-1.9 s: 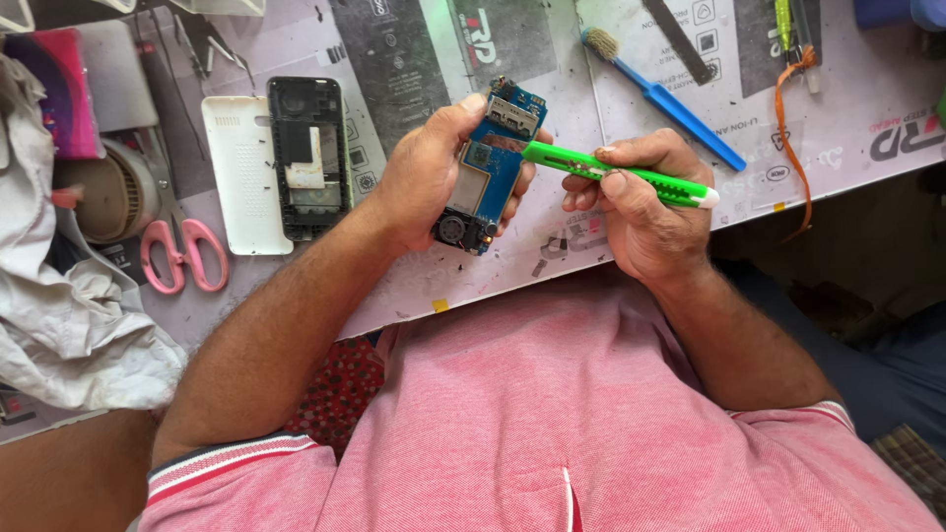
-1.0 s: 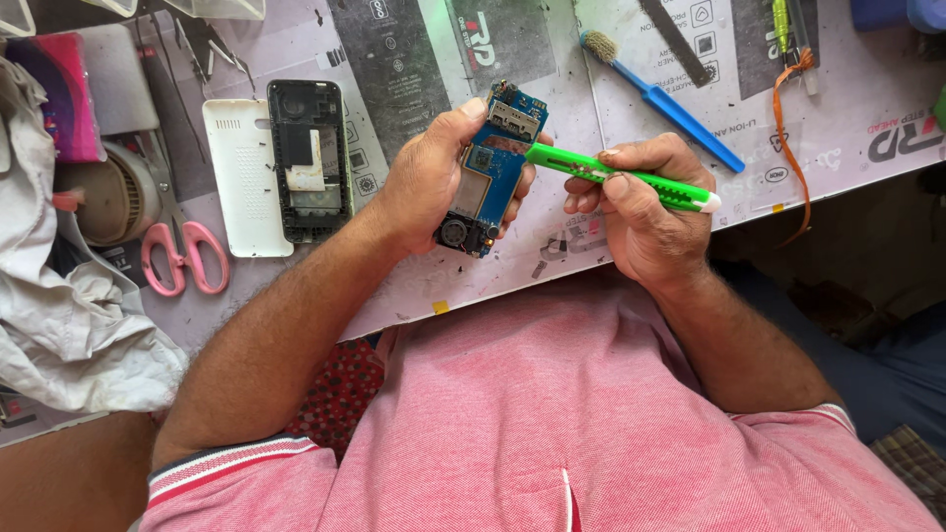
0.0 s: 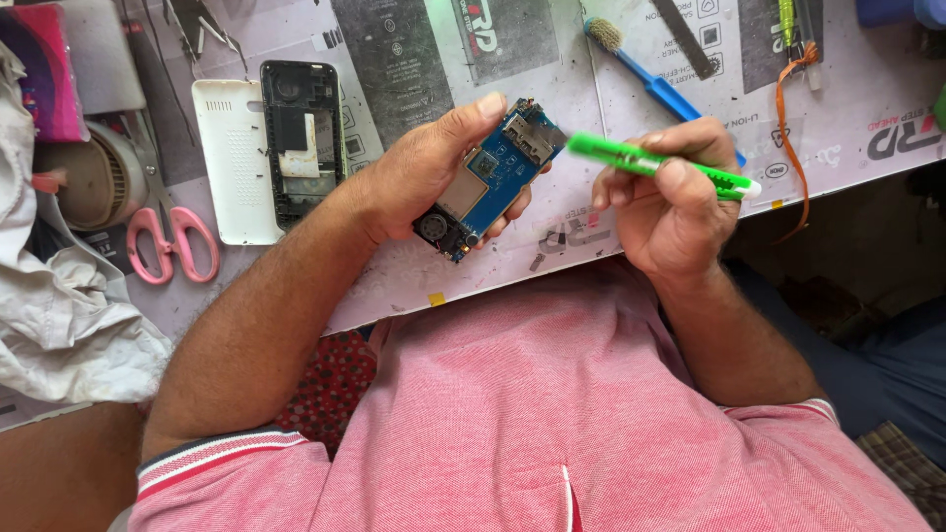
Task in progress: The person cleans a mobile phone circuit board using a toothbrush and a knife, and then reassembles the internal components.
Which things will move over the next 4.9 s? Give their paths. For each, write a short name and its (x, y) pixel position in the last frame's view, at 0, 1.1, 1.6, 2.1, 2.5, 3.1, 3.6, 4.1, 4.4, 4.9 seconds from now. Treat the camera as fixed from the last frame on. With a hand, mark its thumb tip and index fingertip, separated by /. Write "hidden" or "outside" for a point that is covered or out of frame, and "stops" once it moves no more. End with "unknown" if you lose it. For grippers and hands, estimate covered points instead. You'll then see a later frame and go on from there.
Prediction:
blue phone circuit board: (489, 179) (472, 151) (466, 162) (447, 137) (453, 148) (458, 154) (459, 147) stops
green utility knife: (653, 164) (671, 123) (659, 172) (524, 203) stops
blue toothbrush: (662, 92) (662, 92) (662, 92) (662, 92) (610, 128) (532, 157) (521, 134) (537, 160) (517, 141) (548, 158)
left hand: (490, 94)/(540, 166) (458, 70)/(523, 126) (466, 87)/(506, 139) (434, 54)/(507, 98) (435, 59)/(502, 115) (416, 57)/(499, 123) (416, 52)/(494, 115) (391, 35)/(502, 91) stops
right hand: (670, 165)/(662, 148) (717, 142)/(707, 117) (681, 177)/(674, 145) (613, 141)/(593, 120) (603, 147)/(620, 123) (545, 165)/(527, 155) (545, 164)/(527, 145) (546, 181)/(536, 165) (535, 169)/(526, 152) (558, 180)/(549, 167)

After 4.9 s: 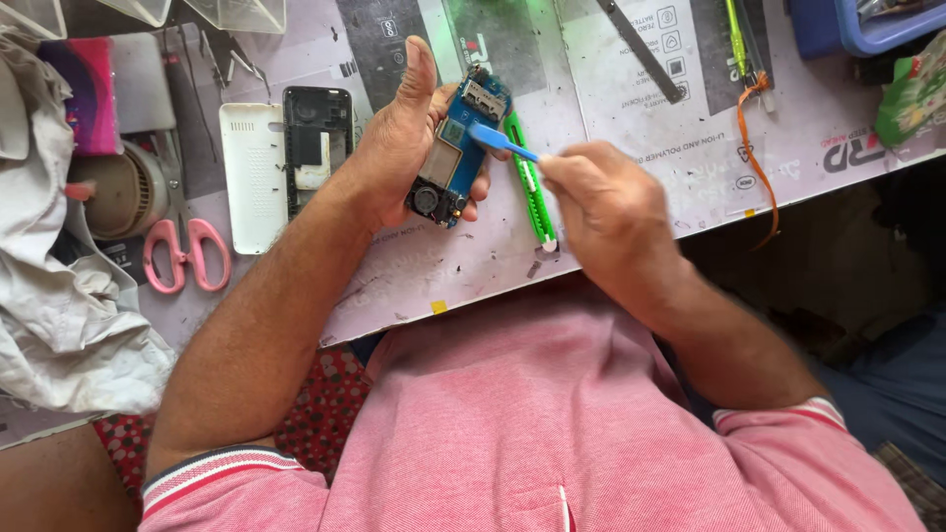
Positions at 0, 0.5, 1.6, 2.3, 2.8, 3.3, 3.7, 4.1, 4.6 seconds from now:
blue phone circuit board: (460, 148) (461, 152) (457, 156) (460, 165) (464, 174) (488, 158) (516, 124) (475, 98) (427, 119)
blue toothbrush: (542, 161) (554, 184) (610, 139) (624, 111) (619, 132) stops
left hand: (404, 43)/(505, 107) (400, 33)/(510, 114) (392, 53)/(510, 113) (395, 45)/(513, 85) (422, 73)/(522, 103) (387, 63)/(524, 120) (413, 70)/(496, 105) (469, 93)/(483, 47) (409, 67)/(452, 52)
right hand: (552, 179)/(545, 165) (558, 197)/(556, 184) (602, 149)/(615, 138) (616, 120)/(621, 106) (497, 151)/(490, 95) (526, 139)/(531, 93) (565, 113)/(573, 71) (519, 119)/(539, 89) (485, 180)/(496, 134)

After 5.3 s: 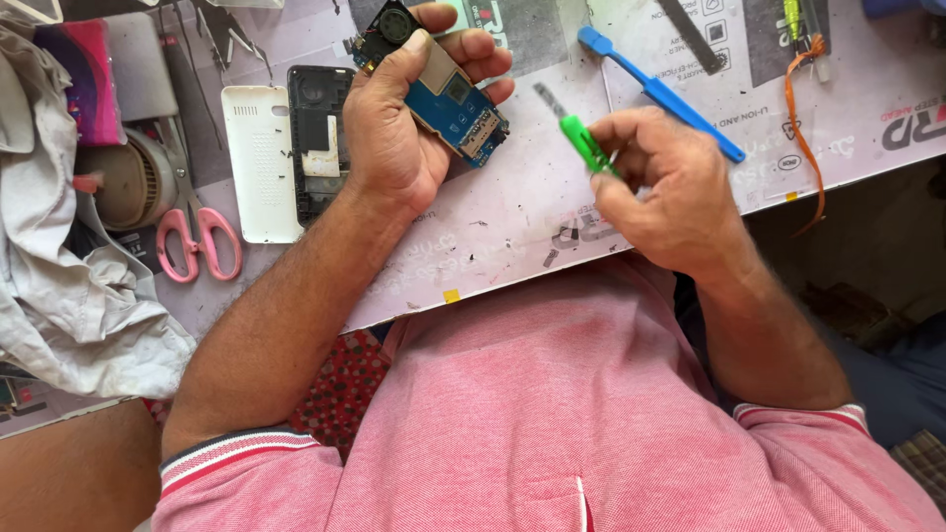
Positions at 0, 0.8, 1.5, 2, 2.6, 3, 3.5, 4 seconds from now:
blue phone circuit board: (435, 86) (450, 110) (479, 143) (471, 138) stops
green utility knife: (588, 151) (646, 189) (639, 197) (626, 189) (616, 169) stops
left hand: (414, 44)/(445, 20) (465, 87)/(474, 67) (475, 121)/(444, 67) (474, 172)/(479, 126) (478, 169)/(472, 118) stops
right hand: (597, 173)/(593, 136) (592, 180)/(603, 143) (591, 176)/(577, 156) (558, 171)/(569, 148) (556, 163)/(564, 133) (552, 161)/(559, 124) (553, 168)/(556, 132) (552, 166)/(556, 132)

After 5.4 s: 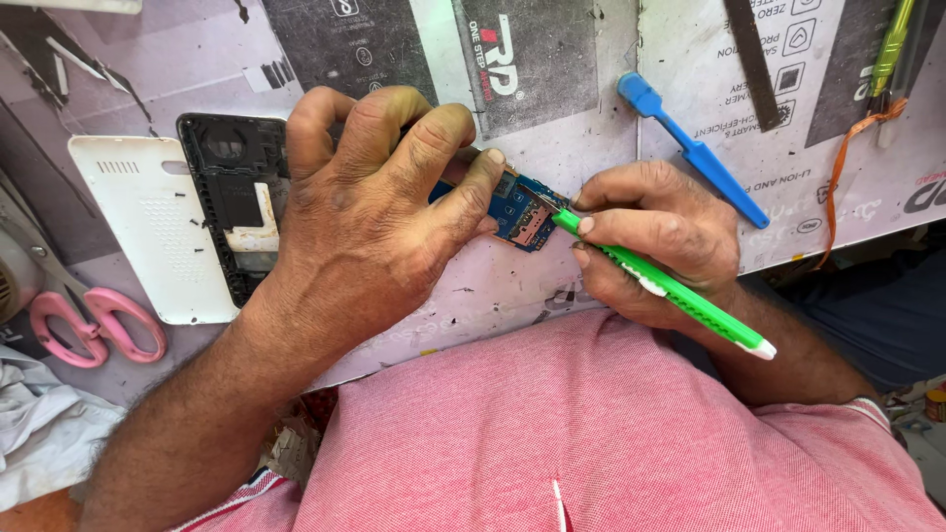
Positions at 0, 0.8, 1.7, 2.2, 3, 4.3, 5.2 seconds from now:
right hand: (578, 238)/(593, 221) (583, 229)/(585, 218) (578, 223)/(585, 218) (574, 236)/(576, 226) (568, 240)/(568, 230) (579, 226)/(585, 218) (577, 227)/(583, 220)

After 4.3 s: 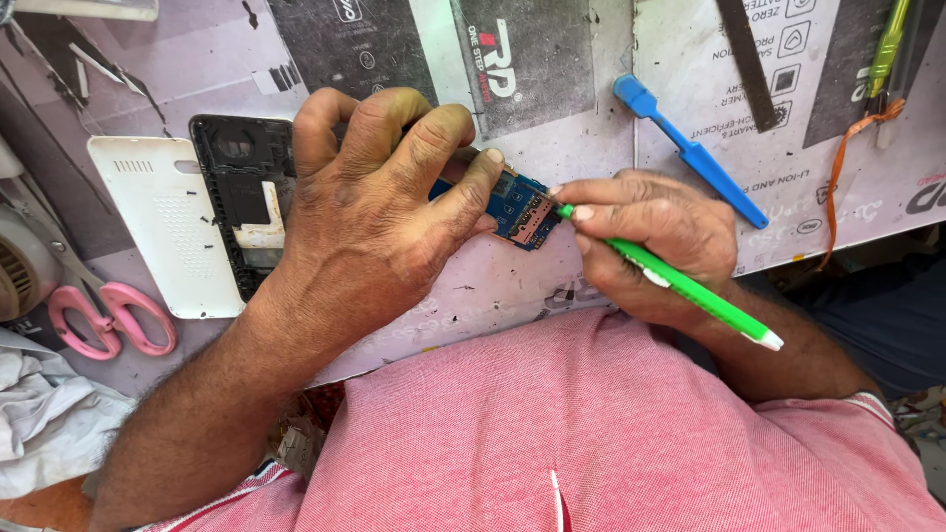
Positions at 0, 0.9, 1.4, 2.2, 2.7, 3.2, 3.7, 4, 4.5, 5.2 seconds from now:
green utility knife: (661, 270) (658, 270) (661, 272) (659, 277) (657, 283) (657, 281) (649, 281) (659, 277) (592, 364) (518, 304)
blue toothbrush: (692, 151) (692, 151) (692, 151) (692, 151) (692, 151) (692, 151) (692, 151) (692, 151) (692, 151) (647, 166)
left hand: (488, 230)/(491, 165) (495, 235)/(496, 163) (491, 235)/(493, 165) (500, 231)/(485, 163) (499, 233)/(482, 160) (497, 231)/(470, 173) (495, 229)/(465, 177) (492, 231)/(468, 176) (478, 194)/(471, 183) (478, 185)/(472, 151)
right hand: (580, 222)/(586, 213) (578, 223)/(583, 215) (583, 223)/(589, 218) (579, 245)/(583, 219) (573, 242)/(576, 229) (572, 236)/(576, 226) (568, 244)/(570, 232) (581, 231)/(590, 222) (538, 333)/(532, 329) (653, 222)/(678, 199)

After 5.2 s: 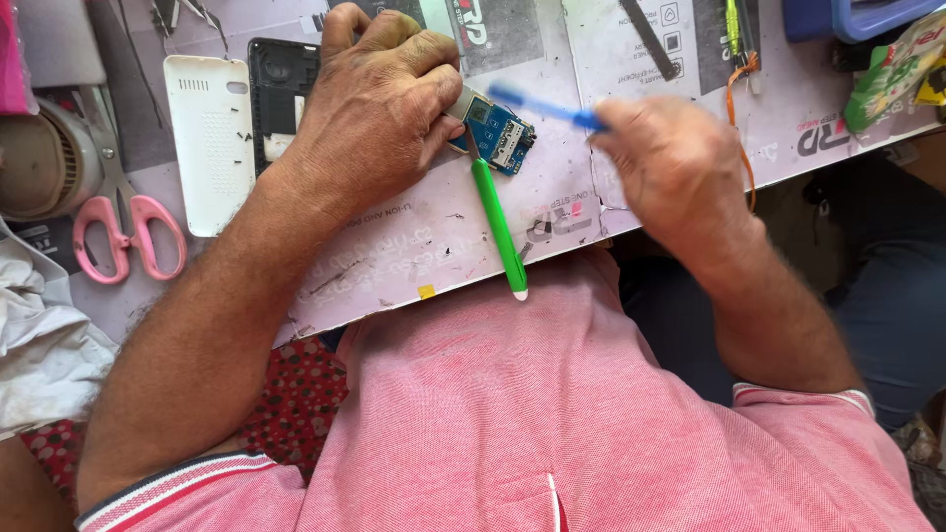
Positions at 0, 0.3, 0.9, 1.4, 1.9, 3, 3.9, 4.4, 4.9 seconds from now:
blue phone circuit board: (454, 106) (454, 107) (460, 103) (457, 112) (456, 110) (463, 101) (461, 87) stops
green utility knife: (497, 219) (497, 219) (497, 219) (497, 219) (497, 219) (627, 153) (592, 166) stops
blue toothbrush: (585, 120) (574, 149) (567, 136) (566, 127) (621, 76) (631, 66) stops
left hand: (458, 126)/(451, 97) (459, 122)/(455, 100) (460, 123)/(451, 106) (457, 133)/(455, 110) (455, 131)/(451, 108) (467, 143)/(452, 102) (459, 131)/(459, 76) stops
right hand: (594, 143)/(606, 116) (583, 146)/(596, 127) (579, 139)/(590, 122) (580, 133)/(595, 118) (611, 116)/(616, 91) (584, 139)/(602, 115) (535, 140)/(541, 105) (525, 136)/(529, 103) (526, 136)/(529, 103)

